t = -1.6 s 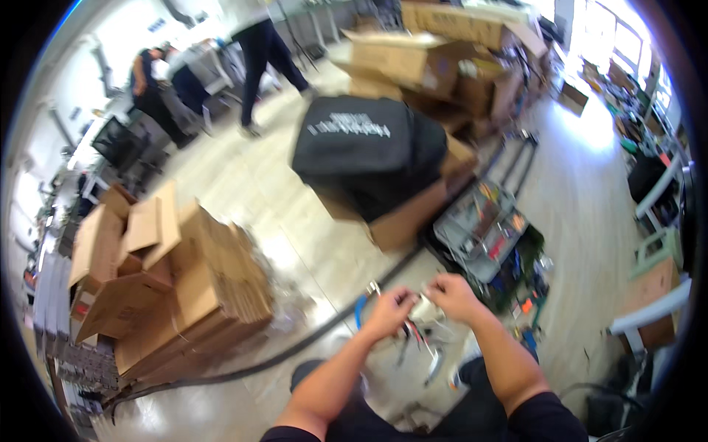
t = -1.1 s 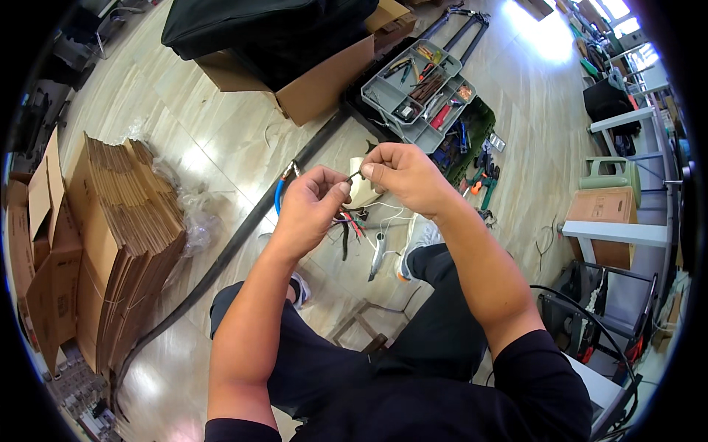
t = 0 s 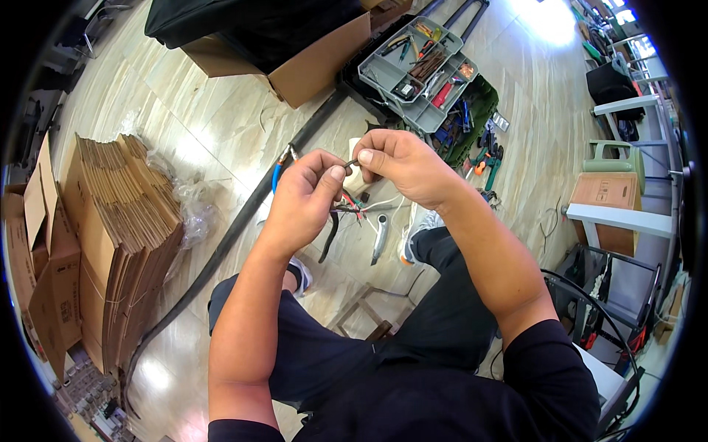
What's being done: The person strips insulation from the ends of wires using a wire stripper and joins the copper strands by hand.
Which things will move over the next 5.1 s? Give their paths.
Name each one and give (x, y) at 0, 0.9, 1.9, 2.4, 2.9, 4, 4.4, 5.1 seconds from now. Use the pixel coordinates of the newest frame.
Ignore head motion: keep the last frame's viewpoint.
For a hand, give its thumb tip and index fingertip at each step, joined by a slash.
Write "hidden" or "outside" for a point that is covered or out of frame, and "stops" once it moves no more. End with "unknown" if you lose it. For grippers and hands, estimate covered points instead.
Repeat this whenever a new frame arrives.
green-handled wire stripper: (494, 164) (494, 164) (494, 164) (494, 164) (494, 165) (516, 177) (626, 220) (391, 281)
short black cable with multicolored wires: (337, 202) (318, 197) (322, 183) (350, 183) (342, 181) (363, 168) (350, 219) (336, 234)
left hand: (344, 168)/(346, 176) (317, 161)/(315, 163) (321, 149)/(316, 148) (343, 155)/(338, 157) (334, 160)/(327, 160) (355, 144)/(350, 145) (354, 178)/(356, 177) (340, 192)/(341, 192)
right hand: (359, 157)/(356, 164) (479, 74)/(468, 79) (434, 314)/(433, 318) (468, 246)/(472, 246) (471, 164)/(481, 168) (516, 188)/(512, 187) (600, 228)/(607, 190) (400, 331)/(364, 278)

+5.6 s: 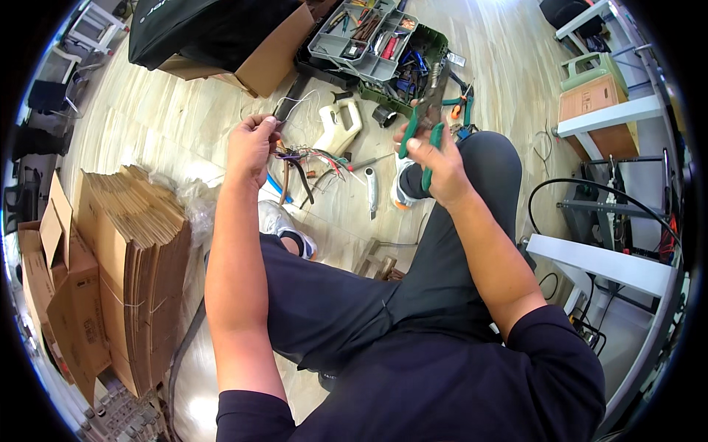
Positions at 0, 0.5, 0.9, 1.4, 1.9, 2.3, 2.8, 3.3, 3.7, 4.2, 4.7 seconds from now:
green-handled wire stripper: (428, 114) (351, 146) (332, 147) (330, 147) (328, 147) (318, 192) (313, 206) (317, 229) (312, 241) (313, 245) (316, 253)
short black cable with multicolored wires: (288, 157) (297, 160) (300, 159) (304, 163) (304, 164) (301, 206) (282, 191) (266, 168) (254, 168) (241, 157) (242, 156)
left hand: (272, 119)/(274, 119) (287, 124)/(288, 124) (302, 127)/(305, 128) (313, 131)/(314, 134) (310, 131)/(311, 135) (299, 181)/(298, 186) (267, 169)/(270, 169) (234, 139)/(237, 136) (219, 138)/(223, 137) (198, 135)/(202, 132) (202, 133)/(207, 130)
right hand: (411, 141)/(415, 106) (359, 184)/(349, 138) (340, 182)/(331, 151) (338, 181)/(331, 149) (335, 181)/(329, 153) (330, 225)/(323, 192) (320, 244)/(318, 202) (333, 261)/(328, 217) (333, 270)/(324, 230) (335, 271)/(323, 233) (341, 276)/(328, 240)

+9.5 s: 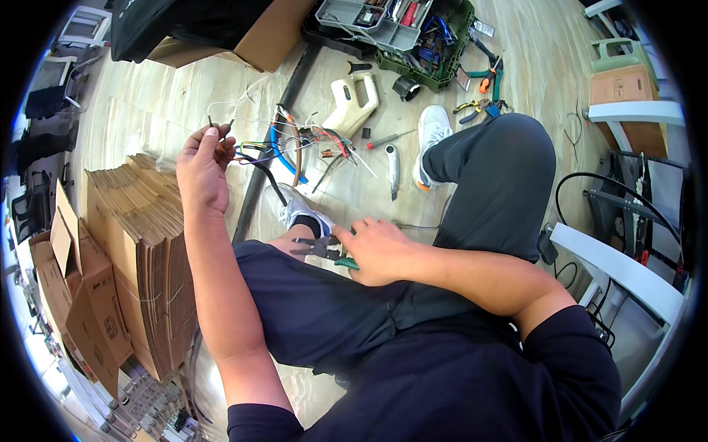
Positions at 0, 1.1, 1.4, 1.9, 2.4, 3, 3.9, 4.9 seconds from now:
green-handled wire stripper: (326, 249) (338, 163) (339, 162) (337, 161) (331, 193) (331, 227) (328, 217) (349, 170)
short black cable with multicolored wires: (249, 159) (301, 173) (306, 176) (306, 178) (313, 183) (327, 208) (322, 194) (316, 186)
left hand: (211, 129)/(216, 127) (303, 136)/(305, 139) (313, 142)/(313, 146) (311, 143)/(312, 150) (299, 174)/(308, 142) (300, 221)/(311, 200) (297, 209)/(310, 184) (301, 191)/(305, 187)
right hand: (356, 268)/(343, 227) (344, 203)/(339, 153) (343, 201)/(339, 153) (344, 201)/(336, 162) (348, 225)/(328, 192) (361, 260)/(332, 232) (355, 247)/(329, 218) (362, 205)/(336, 187)

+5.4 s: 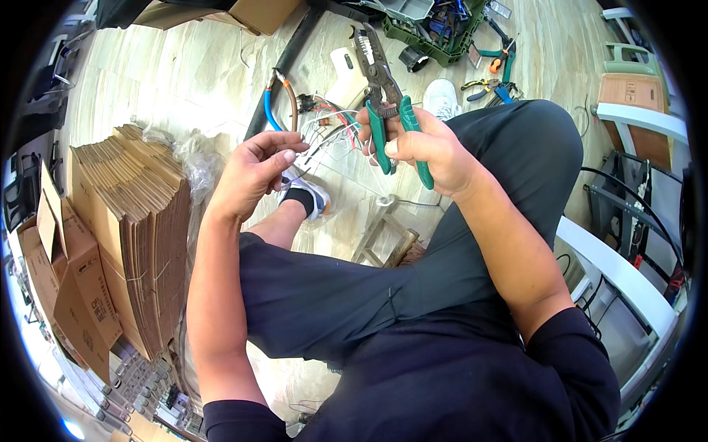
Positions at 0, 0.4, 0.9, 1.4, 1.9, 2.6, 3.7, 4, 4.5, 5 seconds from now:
green-handled wire stripper: (386, 102) (398, 97) (407, 90) (408, 84) (407, 82) (403, 82) (417, 73) (437, 65) (410, 75) (337, 161)
short black cable with multicolored wires: (310, 152) (311, 150) (311, 148) (309, 148) (302, 140) (301, 136) (297, 141) stops
left hand: (294, 153)/(300, 140) (296, 150)/(298, 145) (298, 150)/(300, 142) (300, 154)/(302, 145) (292, 136)/(294, 131) (287, 131)/(290, 126) (282, 130)/(286, 122) (279, 130)/(280, 124) (279, 128)/(282, 120) (278, 122)/(277, 117)
right hand: (395, 146)/(361, 119) (410, 132)/(367, 114) (429, 120)/(369, 108) (433, 114)/(372, 100) (432, 111)/(369, 100) (421, 115)/(373, 96) (413, 96)/(392, 78) (423, 84)/(412, 70) (402, 125)/(393, 85) (365, 201)/(347, 177)

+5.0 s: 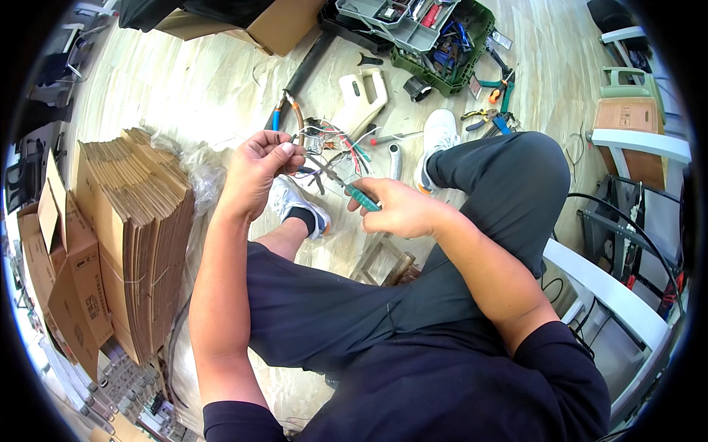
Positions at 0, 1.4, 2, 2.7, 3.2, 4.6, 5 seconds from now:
green-handled wire stripper: (344, 185) (343, 178) (342, 178) (324, 210) (333, 201) (374, 176) (360, 165)
short black cable with multicolored wires: (310, 165) (319, 178) (318, 179) (328, 195) (320, 189) (311, 182) (311, 181)
left hand: (291, 145)/(290, 140) (318, 158)/(315, 157) (315, 160)/(314, 158) (308, 193)/(310, 160) (304, 185)/(324, 162) (292, 180)/(308, 155) (286, 178)/(301, 155)
right hand: (368, 224)/(351, 200) (357, 217)/(343, 192) (356, 216)/(344, 207) (344, 245)/(339, 232) (354, 239)/(337, 231) (382, 214)/(359, 181) (366, 192)/(354, 182)

